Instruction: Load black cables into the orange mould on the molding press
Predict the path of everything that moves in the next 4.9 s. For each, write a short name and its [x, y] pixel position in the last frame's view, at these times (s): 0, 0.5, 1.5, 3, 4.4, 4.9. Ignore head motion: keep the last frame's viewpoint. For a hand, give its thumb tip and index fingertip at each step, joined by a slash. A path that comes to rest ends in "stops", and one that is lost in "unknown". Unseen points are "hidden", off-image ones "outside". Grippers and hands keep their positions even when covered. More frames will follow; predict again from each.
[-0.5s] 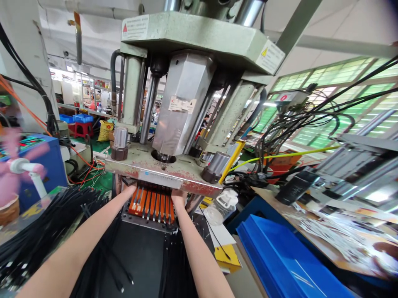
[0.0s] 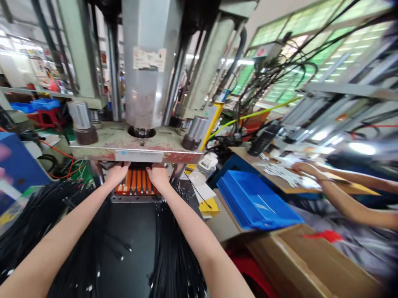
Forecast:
bunch of black cables: [137, 180] [140, 181] [140, 201] [3, 216] hidden hidden
black cable: [109, 243] [109, 243] [109, 243] [109, 243] [92, 243] [106, 178]
black cable: [117, 238] [117, 238] [117, 238] [117, 238] [97, 243] [144, 157]
left hand: [129, 162]/[128, 162] [141, 164]/[136, 171] [145, 200]/[142, 199] [34, 209]/[39, 194] [91, 230]/[94, 235] [118, 181]/[118, 174]
right hand: [149, 167]/[151, 169] [147, 162]/[146, 167] [202, 195]/[197, 192] unknown

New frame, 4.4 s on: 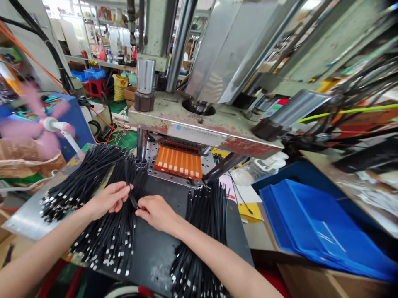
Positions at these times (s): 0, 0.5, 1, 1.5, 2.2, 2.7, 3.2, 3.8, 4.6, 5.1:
black cable: [132, 199] [151, 146] [158, 160] [161, 160] [165, 155] stops
black cable: [134, 200] [193, 133] [168, 148] [166, 159] [170, 156] stops
black cable: hidden hidden hidden hidden hidden hidden [142, 173] [200, 203] [179, 154] [178, 158]
black cable: hidden hidden hidden hidden hidden [183, 205] [205, 200] [194, 215] [180, 149] [179, 157]
left hand: [134, 189]/[134, 193] [162, 152]/[163, 145] [160, 175]/[167, 165] [173, 143]/[174, 142] [145, 166]/[144, 166] [150, 170]/[149, 169] [146, 162]/[145, 165] [209, 177]/[202, 180] [169, 175]/[175, 169] [175, 159]/[180, 153]
right hand: [138, 210]/[143, 215] [164, 148]/[166, 154] [166, 152]/[164, 152] [166, 156]/[170, 156] [211, 197]/[210, 201] [207, 191]/[209, 194] [209, 198]/[215, 189] [195, 181]/[188, 192] [177, 154]/[174, 155] [182, 150]/[180, 150]

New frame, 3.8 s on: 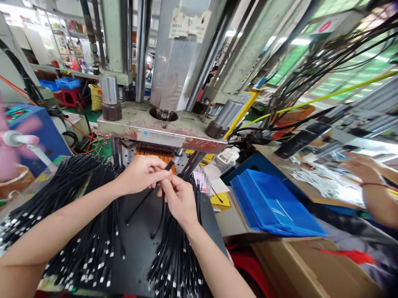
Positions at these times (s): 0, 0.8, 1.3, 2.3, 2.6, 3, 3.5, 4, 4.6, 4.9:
black cable: [148, 195] [149, 159] [151, 162] [146, 165] stops
black cable: [162, 211] [154, 154] [155, 161] [152, 163] [151, 166] [152, 162] stops
black cable: hidden hidden hidden hidden hidden hidden [123, 179] [151, 189] [159, 169] [162, 153]
black cable: hidden hidden hidden hidden hidden hidden [200, 215] [162, 178] [163, 167] [169, 148]
left hand: [170, 175]/[166, 179] [145, 179]/[151, 173] [150, 164]/[154, 157] [153, 154]/[155, 149] [150, 148]/[152, 146] [121, 176]/[117, 178] [132, 165]/[133, 164] [159, 155]/[158, 152] [186, 143]/[173, 146] [163, 168]/[166, 160]
right hand: [161, 180]/[157, 191] [151, 159]/[149, 160] [157, 155]/[155, 155] [153, 174]/[146, 169] [160, 164]/[152, 159] [187, 199]/[190, 204] [186, 191]/[186, 197] [161, 194]/[158, 193] [152, 185]/[150, 187] [160, 158]/[160, 162]

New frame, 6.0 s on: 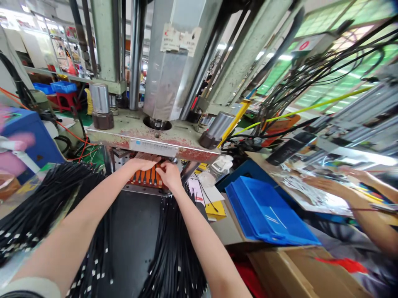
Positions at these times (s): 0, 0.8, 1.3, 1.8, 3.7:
black cable: hidden [115, 198] [156, 195] [162, 176] [163, 170]
black cable: hidden [185, 217] [175, 213] [167, 176] [168, 171]
left hand: [159, 158]/[159, 156] [125, 189]/[126, 191] [172, 188]/[173, 189] [180, 164]/[183, 167] unknown
right hand: [160, 170]/[162, 169] [182, 203]/[186, 199] [180, 207]/[174, 210] [160, 186]/[161, 192] unknown

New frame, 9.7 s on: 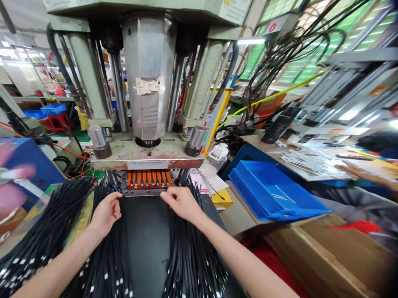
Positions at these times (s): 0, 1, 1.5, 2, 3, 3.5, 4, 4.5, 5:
bunch of black cables: [149, 178] [149, 180] [149, 181] [151, 183] [156, 225] [59, 231] hidden hidden hidden
black cable: hidden hidden hidden hidden hidden hidden hidden [125, 219] [150, 218]
black cable: hidden hidden hidden hidden hidden hidden [191, 230] [187, 215] [156, 222]

